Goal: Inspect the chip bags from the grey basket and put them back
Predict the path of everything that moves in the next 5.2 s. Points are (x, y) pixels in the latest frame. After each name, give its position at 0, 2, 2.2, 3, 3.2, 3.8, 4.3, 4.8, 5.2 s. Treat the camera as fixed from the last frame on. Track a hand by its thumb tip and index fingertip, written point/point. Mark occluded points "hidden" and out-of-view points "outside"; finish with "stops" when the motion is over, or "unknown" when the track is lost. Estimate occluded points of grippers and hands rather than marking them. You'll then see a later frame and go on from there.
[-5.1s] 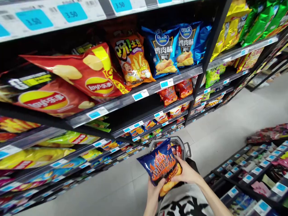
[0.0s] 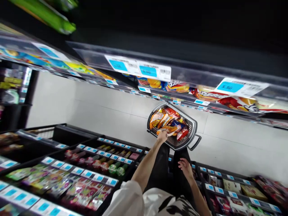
orange and white chip bag: (169, 130) outside outside outside outside outside outside outside outside

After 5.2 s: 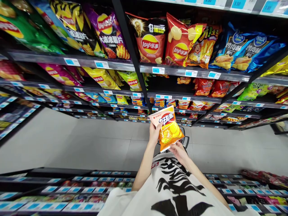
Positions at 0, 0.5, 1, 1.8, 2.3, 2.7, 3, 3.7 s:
right hand: (169, 145)/(171, 142) (169, 145)/(171, 141) (169, 145)/(171, 142) (169, 145)/(171, 142) (168, 145)/(171, 144) (170, 146)/(171, 141) (174, 140)/(173, 138) (176, 135)/(176, 131)

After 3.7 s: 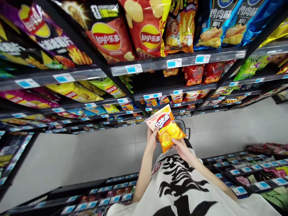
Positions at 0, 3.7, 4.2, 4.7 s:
orange and white chip bag: (166, 128) (146, 76) stops
orange and white chip bag: hidden hidden (171, 132) (176, 130)

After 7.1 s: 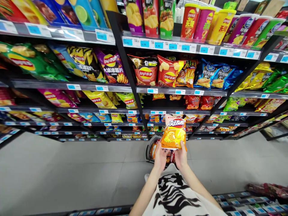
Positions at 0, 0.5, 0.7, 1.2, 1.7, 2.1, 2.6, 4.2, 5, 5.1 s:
orange and white chip bag: (174, 133) (172, 135) (172, 135) (172, 135) (171, 135) (171, 136) (171, 135) (164, 135) (173, 141) (173, 141)
left hand: (161, 142)/(163, 139) (161, 142)/(164, 138) (161, 142)/(164, 139) (160, 142)/(164, 138) (160, 143)/(164, 140) (159, 143)/(164, 140) (159, 143)/(164, 140) (161, 145)/(159, 139) (168, 155)/(170, 146) (168, 155)/(170, 146)
right hand: (181, 140)/(178, 138) (181, 143)/(178, 139) (182, 143)/(178, 140) (183, 142)/(177, 140) (182, 143)/(177, 141) (182, 143)/(177, 141) (181, 143)/(177, 142) (175, 149)/(175, 142) (180, 143)/(179, 141) (179, 143)/(179, 142)

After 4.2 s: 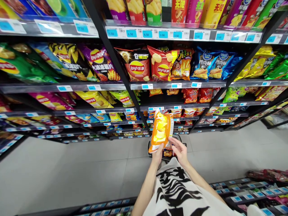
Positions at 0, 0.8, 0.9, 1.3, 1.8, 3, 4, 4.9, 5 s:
orange and white chip bag: (162, 131) (172, 137) (172, 137) (172, 137) (172, 137) (172, 137) (170, 138) (175, 136) (176, 135)
left hand: (160, 141)/(158, 136) (167, 151)/(169, 141) (167, 151)/(169, 141) (167, 151)/(169, 141) (167, 151)/(170, 141) (167, 150)/(169, 140) (160, 147)/(165, 139) (175, 151)/(172, 141) (176, 152)/(174, 142)
right hand: (173, 144)/(173, 137) (178, 138)/(177, 136) (178, 138)/(177, 137) (178, 138)/(178, 137) (178, 138)/(177, 136) (178, 139)/(177, 136) (178, 139)/(178, 137) (175, 144)/(175, 136) (176, 143)/(176, 136)

